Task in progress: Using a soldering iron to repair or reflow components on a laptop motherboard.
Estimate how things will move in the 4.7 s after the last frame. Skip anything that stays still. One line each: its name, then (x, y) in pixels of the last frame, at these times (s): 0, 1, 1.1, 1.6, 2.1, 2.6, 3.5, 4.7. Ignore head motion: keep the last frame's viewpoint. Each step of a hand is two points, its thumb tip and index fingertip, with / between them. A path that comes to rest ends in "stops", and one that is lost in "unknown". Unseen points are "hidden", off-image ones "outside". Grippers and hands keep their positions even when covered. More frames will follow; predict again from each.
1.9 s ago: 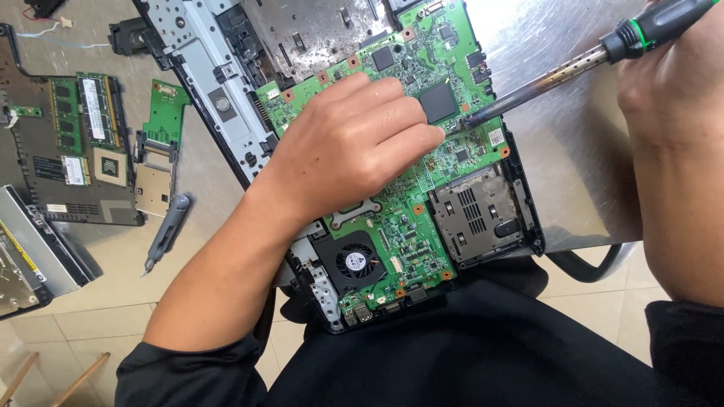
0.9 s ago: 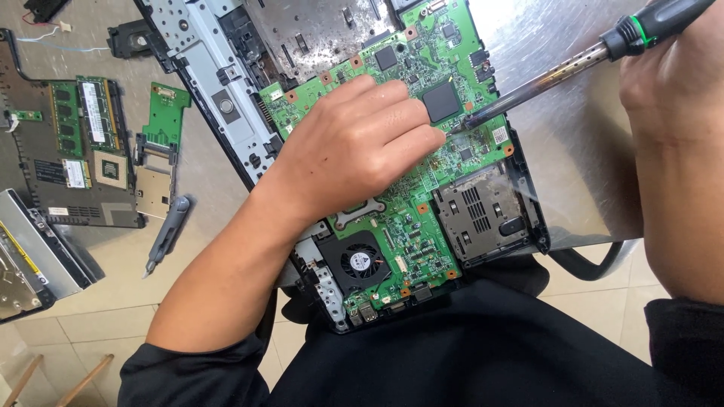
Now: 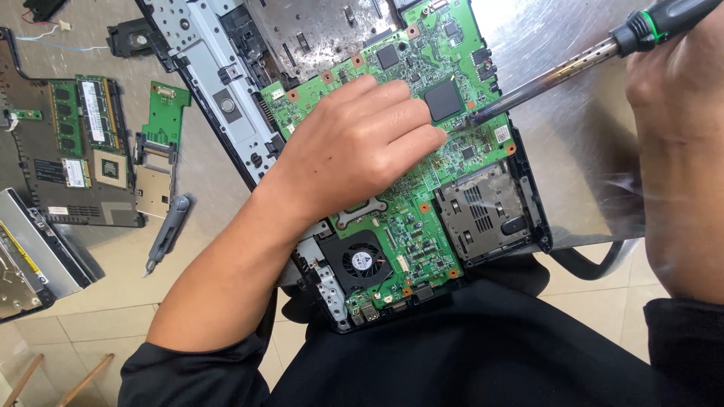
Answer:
left hand: (428, 110)/(418, 139) (420, 111)/(408, 145) (423, 113)/(409, 145) (425, 111)/(411, 145) (425, 112)/(404, 149) (427, 114)/(399, 152) (429, 118)/(407, 152) (421, 110)/(406, 139)
right hand: outside/(704, 33) outside/(704, 28) outside/(705, 24) stops

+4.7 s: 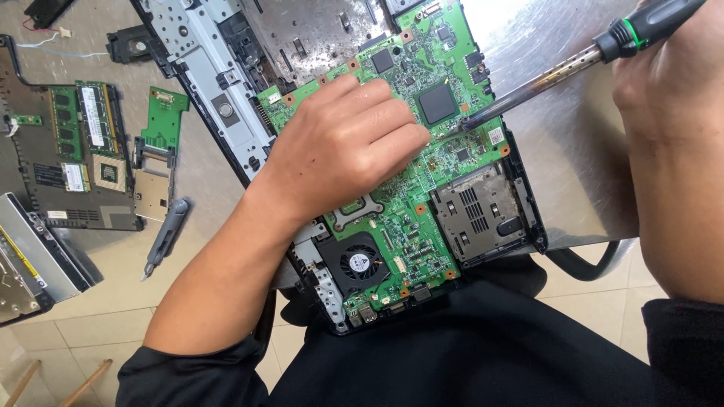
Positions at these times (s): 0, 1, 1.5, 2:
soldering iron with green and black handle: (609, 46) (609, 39) (604, 41) (623, 27)
left hand: (414, 111)/(400, 140) (415, 107)/(400, 135) (416, 107)/(398, 134) (403, 115)/(395, 53)
right hand: outside/(691, 22) outside/(698, 14) outside/(682, 4) outside

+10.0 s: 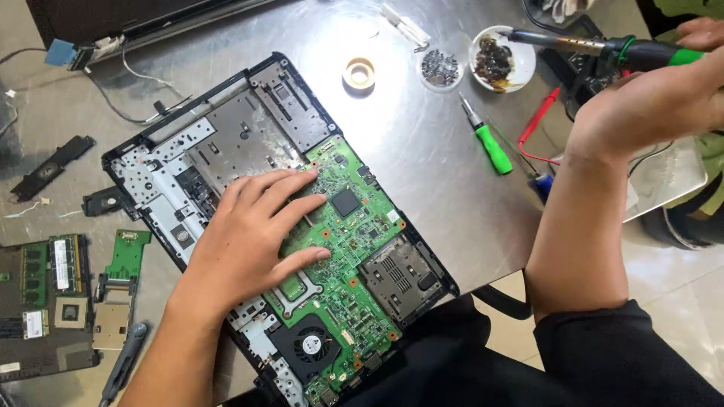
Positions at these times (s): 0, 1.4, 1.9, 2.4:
soldering iron with green and black handle: (614, 51) (508, 109) (540, 89) (532, 81)
white dish of brown flux: (501, 59) (412, 135) stops
right hand: outside/(688, 64) (600, 28)/(580, 86) (604, 66)/(609, 76) (639, 82)/(639, 71)

